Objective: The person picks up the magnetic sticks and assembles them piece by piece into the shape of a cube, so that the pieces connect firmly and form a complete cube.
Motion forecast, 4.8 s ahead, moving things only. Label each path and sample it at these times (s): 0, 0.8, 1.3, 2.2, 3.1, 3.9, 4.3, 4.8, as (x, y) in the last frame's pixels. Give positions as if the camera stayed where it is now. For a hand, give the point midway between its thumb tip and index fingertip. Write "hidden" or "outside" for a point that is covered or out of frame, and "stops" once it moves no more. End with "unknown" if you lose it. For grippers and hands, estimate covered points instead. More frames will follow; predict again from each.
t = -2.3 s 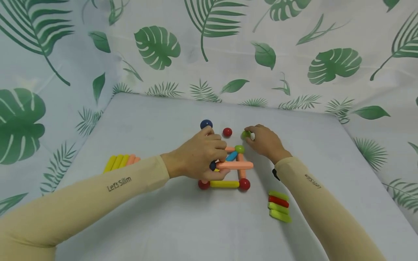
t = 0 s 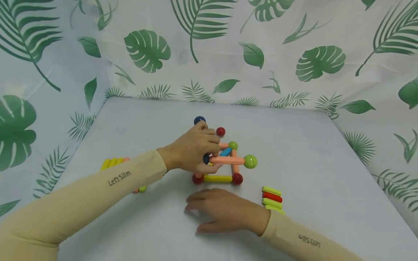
green magnetic ball: (250, 162) (250, 162) (250, 162) (250, 162) (250, 162) (250, 162) (246, 157) (248, 151)
long lime green magnetic stick: (142, 189) (142, 189) (144, 188) (167, 234) (231, 177) (241, 167) (241, 167) (242, 163)
left hand: (226, 160) (225, 155) (221, 155) (219, 156) (226, 153) (220, 154) (222, 155) (207, 116)
right hand: (199, 221) (160, 212) (155, 208) (176, 221) (237, 183) (246, 173) (246, 171) (247, 168)

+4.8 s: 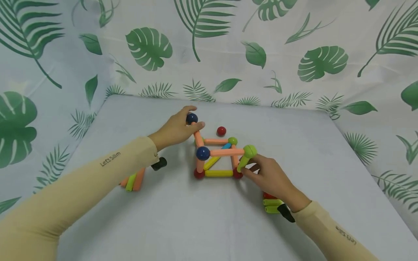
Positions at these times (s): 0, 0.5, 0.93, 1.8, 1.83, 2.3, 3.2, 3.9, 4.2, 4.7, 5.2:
short lime green magnetic stick: hidden hidden hidden (270, 189) (270, 189) (264, 186) (212, 171) stops
left hand: (209, 116) (216, 116) (217, 116) (221, 121) (221, 121) (220, 121) (221, 121) (221, 122) (222, 123) (218, 119) (218, 123)
right hand: (248, 168) (247, 170) (247, 169) (274, 186) (275, 187) (268, 189) (217, 170) (218, 171) (230, 177) (197, 217) (162, 210)

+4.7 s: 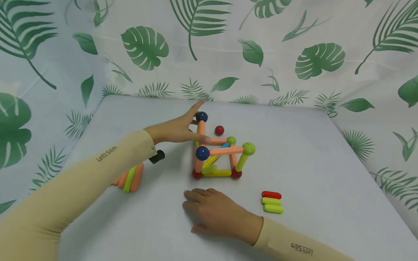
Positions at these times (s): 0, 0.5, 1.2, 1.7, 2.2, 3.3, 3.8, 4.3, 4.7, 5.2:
long peach magnetic stick: (137, 178) (137, 178) (135, 180) (142, 198) (171, 213) (229, 164) (228, 166) (231, 182) (233, 179) (230, 165)
right hand: (195, 217) (160, 211) (147, 193) (151, 199) (183, 211) (237, 165) (237, 165) (236, 170) (237, 173) (229, 165)

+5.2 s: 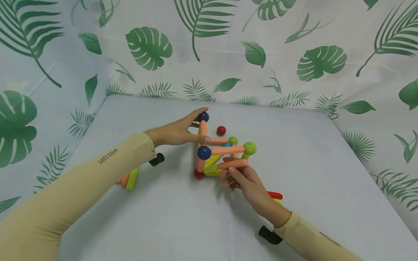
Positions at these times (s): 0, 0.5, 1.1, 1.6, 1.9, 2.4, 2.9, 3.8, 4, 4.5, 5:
magnetic stick cube frame: (219, 151) hidden hidden (221, 151) (220, 151) (220, 152) (219, 154) (209, 157) (209, 157) (214, 152) (215, 152)
green magnetic ball: (250, 148) (250, 148) (250, 148) (251, 149) (251, 150) (252, 151) (250, 155) (213, 173) (208, 173) (195, 157) (197, 157)
long lime green magnetic stick: (245, 157) (245, 157) (245, 157) (245, 157) (245, 157) (241, 167) (242, 167) (208, 185) (205, 185) (193, 169) (193, 170)
short lime green magnetic stick: (212, 169) (212, 169) (212, 169) (212, 169) (212, 169) (212, 169) (208, 169) (189, 162) (189, 160) hidden hidden
long peach magnetic stick: (233, 164) (232, 162) (232, 162) (232, 161) (232, 160) (232, 160) (229, 162) (199, 167) (198, 165) hidden hidden
right hand: (231, 165) (241, 165) (252, 153) (250, 152) (249, 151) (249, 152) (243, 178) (217, 198) (211, 199) (203, 188) (180, 217)

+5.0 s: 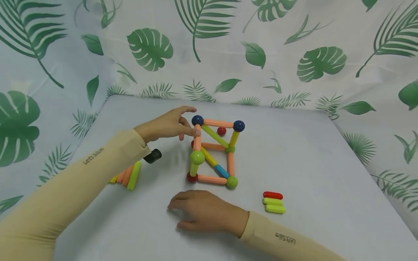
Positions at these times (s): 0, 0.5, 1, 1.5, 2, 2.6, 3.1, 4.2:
long lime green magnetic stick: (134, 176) (134, 172) (138, 175) (153, 204) (190, 199) (227, 163) (219, 160) (218, 157)
left hand: (206, 121) (206, 122) (207, 123) (207, 123) (207, 123) (208, 123) (220, 140) (219, 159)
right hand: (180, 217) (143, 196) (153, 189) (165, 201) (194, 203) (227, 162) (220, 161) (251, 138)

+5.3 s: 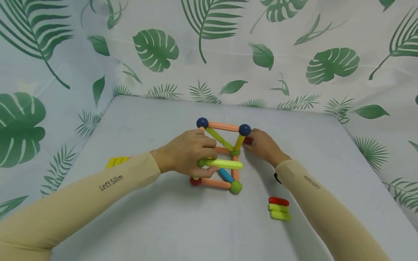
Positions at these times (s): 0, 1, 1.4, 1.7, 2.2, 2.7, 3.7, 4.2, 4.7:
magnetic stick cube frame: (219, 156) (220, 157) (220, 157) (220, 157) (220, 156) (217, 147) (216, 143) stops
green magnetic ball: (202, 162) (201, 162) (202, 162) (203, 162) (203, 162) (200, 151) (198, 145) stops
long lime green magnetic stick: (196, 177) (196, 177) (196, 177) (196, 177) (196, 180) (196, 170) (195, 161) stops
long lime green magnetic stick: (225, 164) (224, 165) (224, 164) (224, 164) (224, 163) (221, 152) (219, 147) stops
red magnetic ball: (248, 140) (249, 168) (249, 165) (249, 166) (250, 166) (244, 153) (241, 148) stops
long peach magnetic stick: (129, 184) (129, 184) (129, 184) (129, 184) (129, 184) (129, 184) (129, 184) (130, 185) (149, 208)
left hand: (221, 164) (222, 165) (223, 165) (228, 164) (224, 165) (227, 153) (218, 149) stops
right hand: (251, 143) (254, 166) (252, 170) (242, 212) (230, 202) (228, 193) (152, 209) (142, 195) (160, 204)

